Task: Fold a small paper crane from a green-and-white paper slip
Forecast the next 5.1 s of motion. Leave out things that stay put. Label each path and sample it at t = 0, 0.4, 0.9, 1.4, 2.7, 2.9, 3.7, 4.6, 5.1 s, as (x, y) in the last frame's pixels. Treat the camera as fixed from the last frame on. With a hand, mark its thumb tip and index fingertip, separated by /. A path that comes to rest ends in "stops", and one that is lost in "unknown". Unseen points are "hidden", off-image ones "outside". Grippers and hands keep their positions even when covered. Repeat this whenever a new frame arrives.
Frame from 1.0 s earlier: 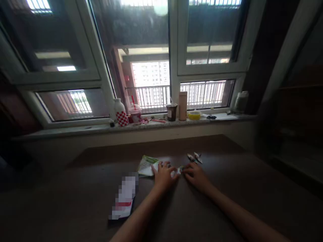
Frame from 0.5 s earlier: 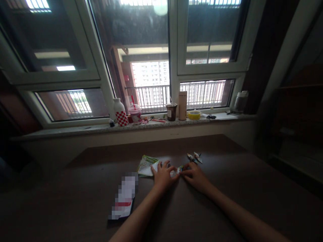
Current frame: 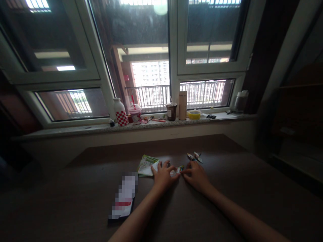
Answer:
right hand: (184, 174)/(180, 172) (185, 171)/(182, 169) (188, 169)/(185, 166) (188, 168)/(184, 166) (183, 171)/(185, 168) (183, 171)/(185, 168) (181, 176)/(185, 168) (183, 172)/(180, 171) (185, 167)/(183, 166)

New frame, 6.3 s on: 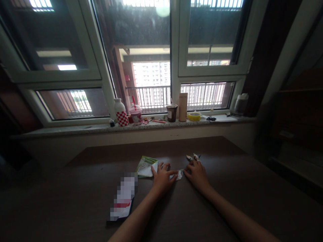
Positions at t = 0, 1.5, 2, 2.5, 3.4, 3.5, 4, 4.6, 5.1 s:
right hand: (184, 170)/(186, 171) (183, 175)/(184, 167) (182, 175)/(180, 175) (184, 172)/(182, 171) (187, 168)/(184, 166) (187, 168)/(184, 166) (184, 169)/(185, 170) (183, 172)/(185, 171) (180, 177)/(184, 169)

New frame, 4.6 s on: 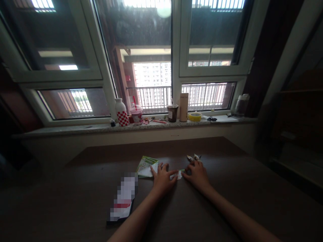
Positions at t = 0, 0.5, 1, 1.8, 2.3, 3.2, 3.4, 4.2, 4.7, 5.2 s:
left hand: (177, 176)/(178, 172) (177, 177)/(178, 172) (178, 177)/(177, 171) (175, 172)/(176, 173) (171, 173)/(173, 162) (173, 174)/(172, 170) (173, 174)/(172, 173) (175, 175)/(176, 172) stops
right hand: (183, 173)/(186, 171) (181, 178)/(184, 169) (183, 173)/(183, 169) (186, 172)/(184, 171) (185, 171)/(184, 172) (184, 175)/(179, 173) (184, 175)/(179, 171) (183, 176)/(179, 175) (181, 177)/(180, 170) (183, 174)/(181, 174)

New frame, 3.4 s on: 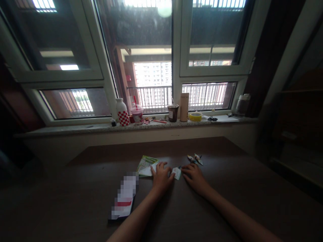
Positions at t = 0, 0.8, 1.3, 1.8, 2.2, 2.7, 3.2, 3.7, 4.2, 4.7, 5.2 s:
left hand: (173, 173)/(172, 172) (175, 175)/(176, 172) (176, 175)/(178, 173) (176, 176)/(177, 173) (176, 175)/(179, 173) (176, 176)/(179, 174) (178, 177)/(179, 173) (178, 176)/(180, 172) stops

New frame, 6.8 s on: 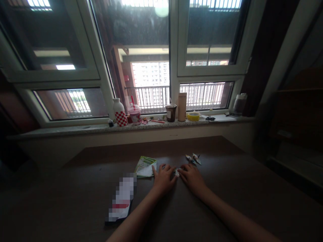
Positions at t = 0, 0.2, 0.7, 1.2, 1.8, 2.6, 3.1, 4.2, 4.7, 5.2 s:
right hand: (181, 173)/(177, 171) (181, 174)/(177, 171) (180, 174)/(176, 170) (181, 173)/(177, 170) (181, 172)/(178, 169) (182, 173)/(178, 171) (181, 172)/(179, 170) (181, 177)/(179, 178) (182, 178)/(178, 178) (184, 173)/(180, 172)

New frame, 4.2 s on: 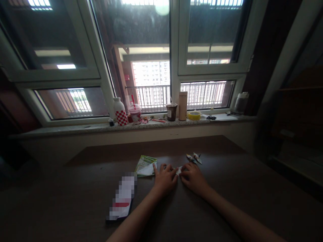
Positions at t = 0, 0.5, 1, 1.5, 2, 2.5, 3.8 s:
right hand: (182, 177)/(179, 177) (183, 177)/(178, 177) (185, 172)/(180, 171) (184, 174)/(180, 174) (183, 173)/(182, 173) (185, 171)/(183, 170) (185, 167)/(185, 168)

